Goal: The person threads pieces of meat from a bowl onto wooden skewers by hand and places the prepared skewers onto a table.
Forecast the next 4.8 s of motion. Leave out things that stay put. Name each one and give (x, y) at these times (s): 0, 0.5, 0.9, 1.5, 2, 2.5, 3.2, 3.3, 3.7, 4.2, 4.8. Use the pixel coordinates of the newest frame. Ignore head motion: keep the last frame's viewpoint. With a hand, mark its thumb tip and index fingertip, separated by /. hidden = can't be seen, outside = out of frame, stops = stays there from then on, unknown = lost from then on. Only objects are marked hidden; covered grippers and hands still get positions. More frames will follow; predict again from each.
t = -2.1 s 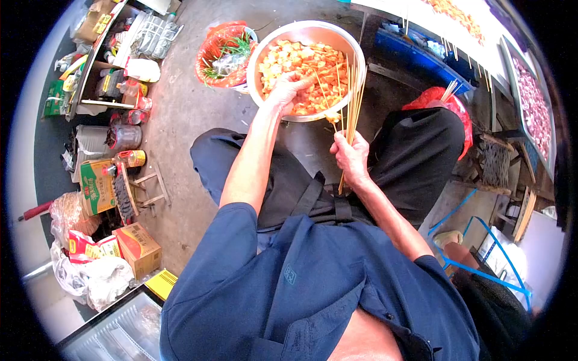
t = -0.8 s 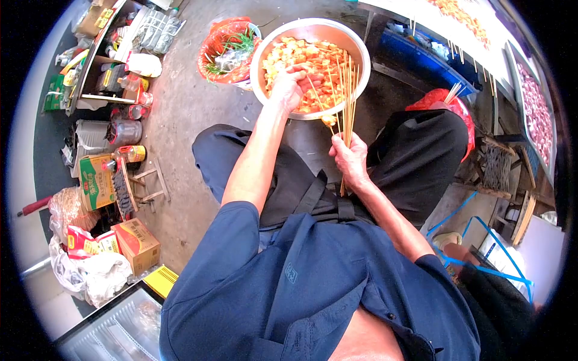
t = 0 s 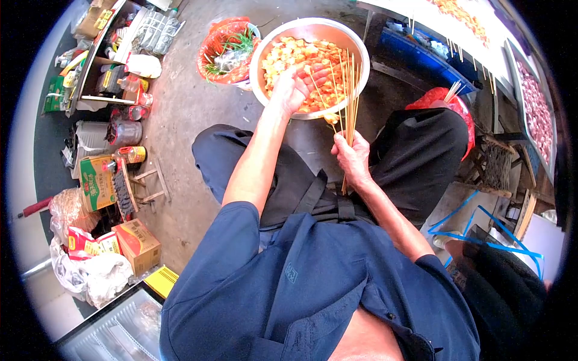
bundle of wooden skewers: (350, 122) (350, 122) (350, 123) (349, 125) (347, 123) (349, 128) (356, 104) (359, 106) (360, 116) (355, 120) (348, 121)
wooden skewer with meat pieces: (328, 111) (327, 111) (328, 112) (327, 116) (325, 114) (328, 120) (335, 85) (337, 87) (339, 98) (335, 106) (324, 108)
left hand: (303, 66)/(313, 63) (304, 66)/(317, 65) (304, 68)/(310, 64) (309, 71)/(309, 68) (306, 73)/(307, 67) (316, 80)/(318, 77) (312, 71)/(312, 67) (303, 79)/(303, 76) (311, 94)/(312, 92) (309, 73)/(312, 69) (304, 67)/(306, 62)
right hand: (337, 136)/(336, 139) (336, 136)/(336, 140) (337, 136)/(336, 141) (335, 140)/(335, 144) (333, 138)/(334, 141) (335, 141)/(335, 143) (340, 110)/(340, 115) (342, 112)/(343, 117) (345, 123)/(344, 126) (341, 129)/(341, 131) (334, 132)/(334, 136)

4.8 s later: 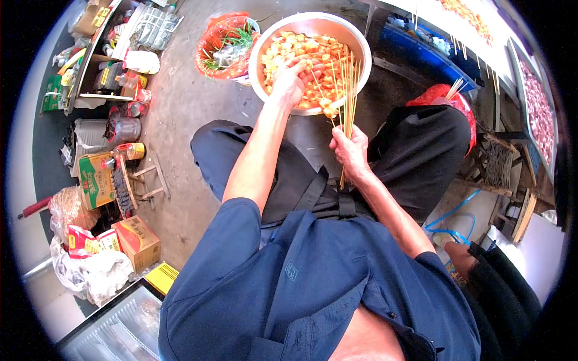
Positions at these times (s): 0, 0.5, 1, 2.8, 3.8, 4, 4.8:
left hand: (304, 62)/(306, 57) (308, 63)/(310, 61) (305, 63)/(303, 57) (327, 102)/(327, 100) (309, 67)/(309, 63) (305, 64)/(306, 61) (305, 63)/(302, 60)

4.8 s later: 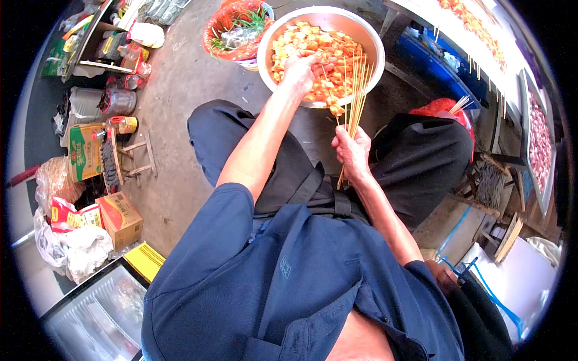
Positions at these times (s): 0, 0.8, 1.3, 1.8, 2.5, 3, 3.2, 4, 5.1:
bundle of wooden skewers: (354, 117) (356, 116) (354, 120) (358, 114) (356, 114) (355, 114) (358, 111) (366, 102) (363, 104)
wooden skewer with meat pieces: (332, 101) (334, 101) (332, 106) (334, 102) (331, 103) (333, 96) (336, 92) (323, 3) hidden
left hand: (318, 55)/(315, 52) (322, 58)/(318, 52) (326, 64)/(322, 59) (319, 62)/(318, 58) (319, 62)/(319, 59) (330, 70)/(327, 64) (334, 68)/(331, 63) (332, 4)/outside outside
right hand: (340, 127)/(339, 130) (342, 127)/(340, 129) (338, 131)/(338, 133) (342, 127)/(341, 128) (339, 128)/(340, 130) (339, 124)/(339, 127) (342, 120)/(341, 122) (353, 115)/(347, 120) (352, 118)/(348, 121)

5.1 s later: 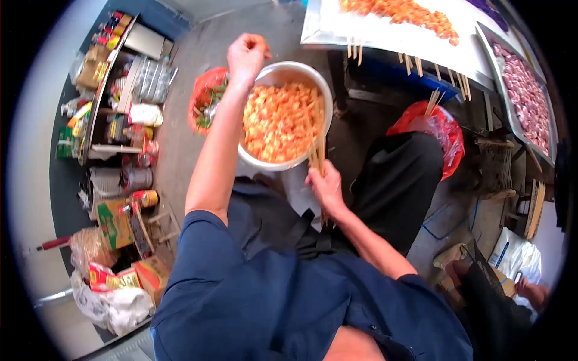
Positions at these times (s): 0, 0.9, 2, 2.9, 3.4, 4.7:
bundle of wooden skewers: (321, 152) (329, 162) (314, 172) (315, 172) (318, 171) (316, 176)
wooden skewer with meat pieces: hidden (309, 142) (293, 162) (292, 160) (295, 159) (296, 165)
left hand: (270, 45)/(271, 43) (290, 158)/(294, 154) (273, 121)/(275, 115) (272, 120)/(273, 119) (277, 121)/(274, 120) (286, 129)/(284, 127)
right hand: (312, 169)/(311, 172) (319, 173)/(322, 175) (308, 187)/(308, 189) (308, 186)/(309, 189) (310, 186)/(311, 188) (306, 192)/(307, 193)

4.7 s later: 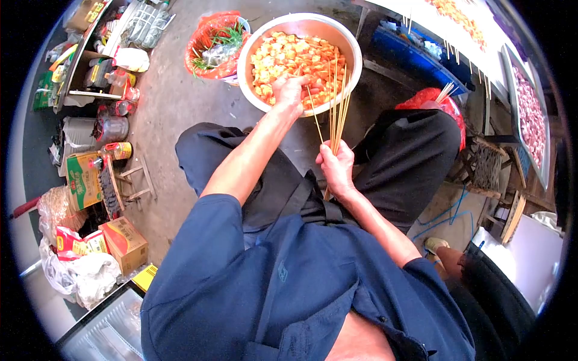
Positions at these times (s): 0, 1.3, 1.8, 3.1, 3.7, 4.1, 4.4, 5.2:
bundle of wooden skewers: (336, 131) (343, 112) (341, 116) (341, 118) (337, 120) (333, 121) stops
wooden skewer with meat pieces: (315, 116) (324, 95) (320, 98) (320, 100) (315, 102) (310, 104) stops
left hand: (309, 76)/(305, 74) (293, 77)/(292, 73) (290, 68)/(293, 64) (285, 88)/(286, 84) (289, 76)/(289, 67) (287, 67)/(286, 59) (287, 66)/(283, 58) (291, 68)/(289, 64)
right hand: (323, 147)/(322, 148) (329, 125)/(329, 126) (328, 128)/(328, 131) (328, 131)/(328, 133) (325, 134)/(324, 136) (321, 136)/(320, 138) stops

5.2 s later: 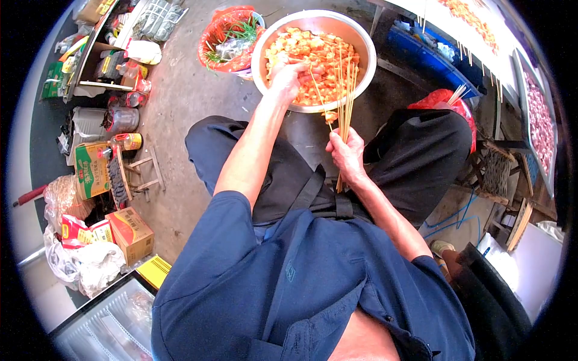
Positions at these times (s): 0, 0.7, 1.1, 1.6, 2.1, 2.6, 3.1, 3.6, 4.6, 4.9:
bundle of wooden skewers: (345, 120) (351, 117) (354, 108) (350, 114) (349, 116) (341, 119) (341, 120) (344, 120) (347, 118) (348, 114)
wooden skewer with meat pieces: (322, 102) (332, 101) (336, 91) (330, 98) (329, 99) (317, 99) (318, 100) (321, 104) (326, 101) (328, 96)
left hand: (306, 63)/(304, 59) (326, 77)/(322, 75) (332, 81)/(328, 80) (285, 87)/(285, 85) (299, 81)/(302, 73) (298, 67)/(303, 57) (301, 59)/(303, 54) (307, 63)/(310, 61) (325, 81)/(330, 82) (331, 84)/(330, 80)
right hand: (333, 134)/(332, 136) (336, 128)/(336, 130) (339, 118)/(340, 120) (335, 126)/(336, 128) (336, 128)/(336, 131) (328, 133)/(329, 135) (329, 134)/(329, 135) (330, 135)/(330, 137) (331, 130)/(332, 132) (332, 123)/(334, 125)

